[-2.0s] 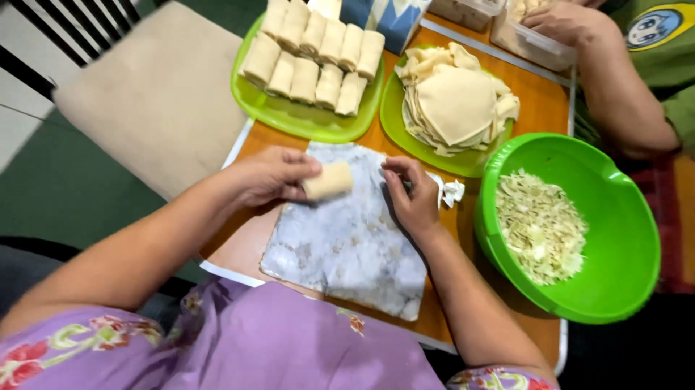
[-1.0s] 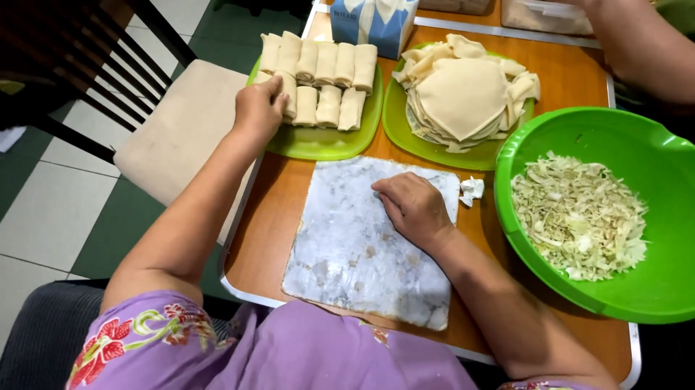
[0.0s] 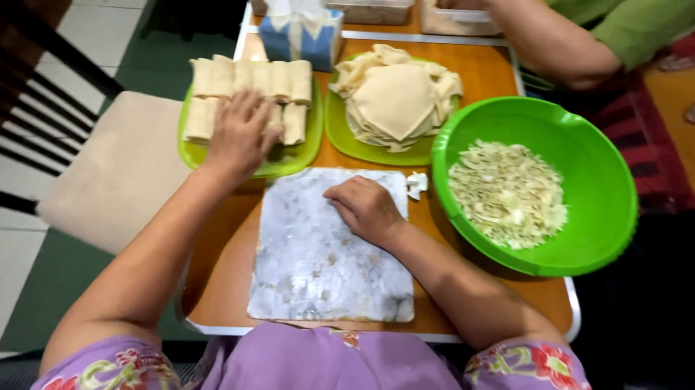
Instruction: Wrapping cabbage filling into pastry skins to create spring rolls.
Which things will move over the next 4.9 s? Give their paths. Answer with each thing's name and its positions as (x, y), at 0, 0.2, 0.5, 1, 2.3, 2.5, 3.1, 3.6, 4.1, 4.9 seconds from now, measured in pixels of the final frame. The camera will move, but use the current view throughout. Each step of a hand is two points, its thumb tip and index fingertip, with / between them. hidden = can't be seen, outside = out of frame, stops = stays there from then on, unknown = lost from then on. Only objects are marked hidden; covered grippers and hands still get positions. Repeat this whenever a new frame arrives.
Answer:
round pastry skin: (393, 100) (393, 100) (393, 100) (392, 93) (385, 85) (382, 75) (384, 34) (374, 81) (334, 212) (332, 217)
left hand: (276, 129)/(264, 92) (348, 134)/(353, 114) (379, 132)/(385, 125) (383, 127)/(388, 123) (388, 99)/(384, 76) (372, 115)/(375, 78) (373, 24)/(368, 16) (353, 56)/(354, 48) (322, 186)/(323, 176) (342, 184)/(343, 169)
right hand: (334, 201)/(331, 196) (333, 203)/(329, 197) (339, 193)/(336, 188) (331, 203)/(326, 199) (393, 100)/(399, 88) (392, 87)/(399, 75) (400, 15)/(407, 9) (394, 45)/(393, 29) (352, 185)/(364, 175) (353, 176)/(359, 164)

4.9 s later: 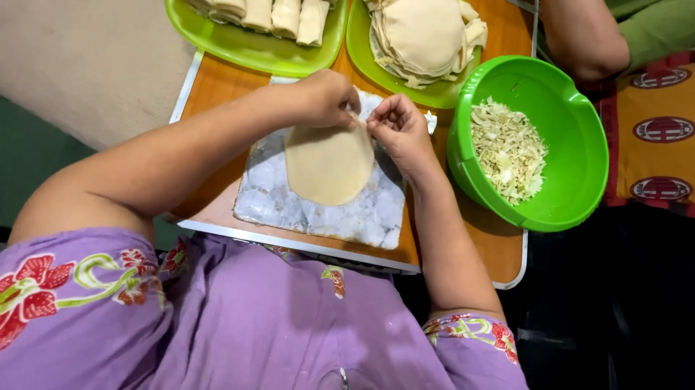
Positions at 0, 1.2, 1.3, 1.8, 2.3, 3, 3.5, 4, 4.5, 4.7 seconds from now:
round pastry skin: (329, 160) (322, 158) (322, 158) (321, 163) (321, 169) (317, 171) (324, 160) (323, 152) (323, 165) (322, 167)
left hand: (350, 128)/(354, 111) (354, 115)/(361, 104) (353, 119)/(361, 109) (351, 134)/(351, 127) (359, 124)/(367, 114) (283, 149)/(270, 138) (275, 155)/(278, 147) (270, 156)/(277, 141) (257, 152)/(278, 142) (247, 147)/(272, 140)
right hand: (369, 123)/(379, 112) (368, 138)/(370, 129) (368, 137)/(369, 128) (369, 140)/(368, 133) (368, 148)/(369, 142) (325, 183)/(331, 174) (299, 198)/(300, 185) (312, 174)/(314, 168) (296, 201)/(297, 183) (287, 219)/(287, 203)

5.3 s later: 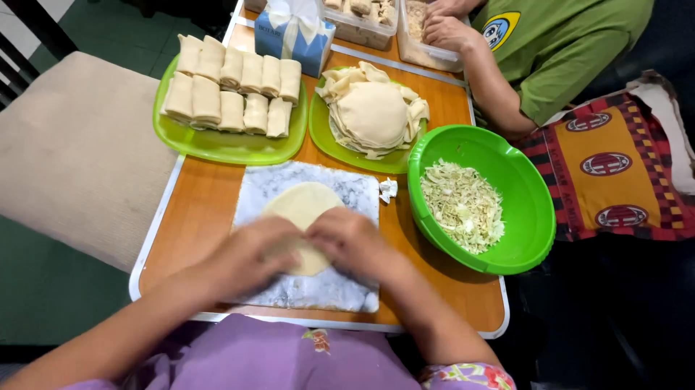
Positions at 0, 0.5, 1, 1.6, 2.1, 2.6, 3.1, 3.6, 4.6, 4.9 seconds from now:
left hand: (295, 258)/(298, 235) (329, 264)/(328, 249) (333, 249)/(324, 238) (341, 246)/(333, 246) (325, 214)/(327, 195) (301, 192)/(295, 190) (306, 188)/(305, 182) (308, 193)/(314, 183) (295, 197)/(292, 195) (291, 195)/(293, 189)
right hand: (312, 246)/(309, 238) (344, 262)/(338, 235) (341, 234)/(340, 227) (352, 243)/(346, 234) (345, 229)/(350, 216) (347, 213)/(351, 207) (347, 211)/(348, 203) (318, 201)/(319, 178) (322, 194)/(320, 191) (320, 193)/(319, 185)

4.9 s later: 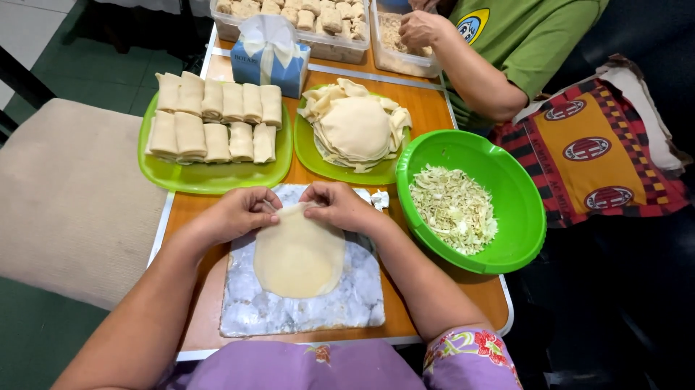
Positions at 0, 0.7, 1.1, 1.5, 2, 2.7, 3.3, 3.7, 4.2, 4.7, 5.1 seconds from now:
right hand: (305, 214)/(303, 206) (354, 177)/(353, 169) (452, 198)/(455, 160) (434, 223)/(428, 171) (463, 171)/(471, 147) (452, 214)/(449, 189) (426, 211)/(426, 162) (419, 214)/(403, 182) (481, 180)/(467, 162) (437, 233)/(437, 189) (458, 179)/(460, 160)

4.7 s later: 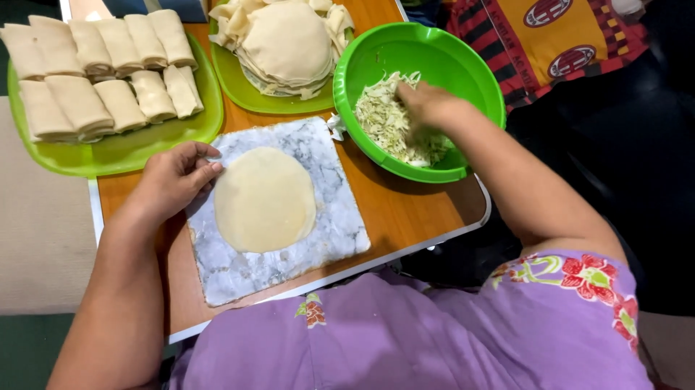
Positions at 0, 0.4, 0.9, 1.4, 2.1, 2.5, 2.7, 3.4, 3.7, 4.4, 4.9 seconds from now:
pinch of shredded cabbage: hidden hidden hidden hidden hidden (405, 112) (416, 93) (269, 195) (243, 227) stops
right hand: (408, 145)/(399, 95) (420, 76)/(418, 52) (449, 87)/(418, 71) (415, 115)/(412, 100) (397, 139)/(384, 116) (406, 123)/(401, 113) (415, 92)/(414, 88) (276, 191)/(273, 182) (250, 229)/(247, 220) (264, 213)/(255, 205) (258, 217)/(261, 209)

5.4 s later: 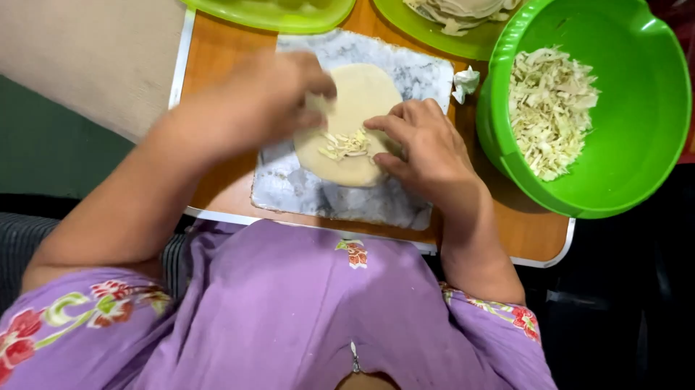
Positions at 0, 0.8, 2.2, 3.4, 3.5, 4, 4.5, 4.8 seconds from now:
pinch of shredded cabbage: (346, 145) (355, 148) (338, 172) stops
crumpled white tissue: (466, 83) (466, 83) hidden outside outside outside (437, 1) (398, 46)
left hand: (324, 124)/(329, 98) (334, 173)/(342, 138) outside outside outside outside outside outside
right hand: (377, 160)/(369, 127) (372, 179)/(368, 126) (453, 78)/(455, 77) outside outside outside (454, 22)/outside (419, 73)/(409, 53)

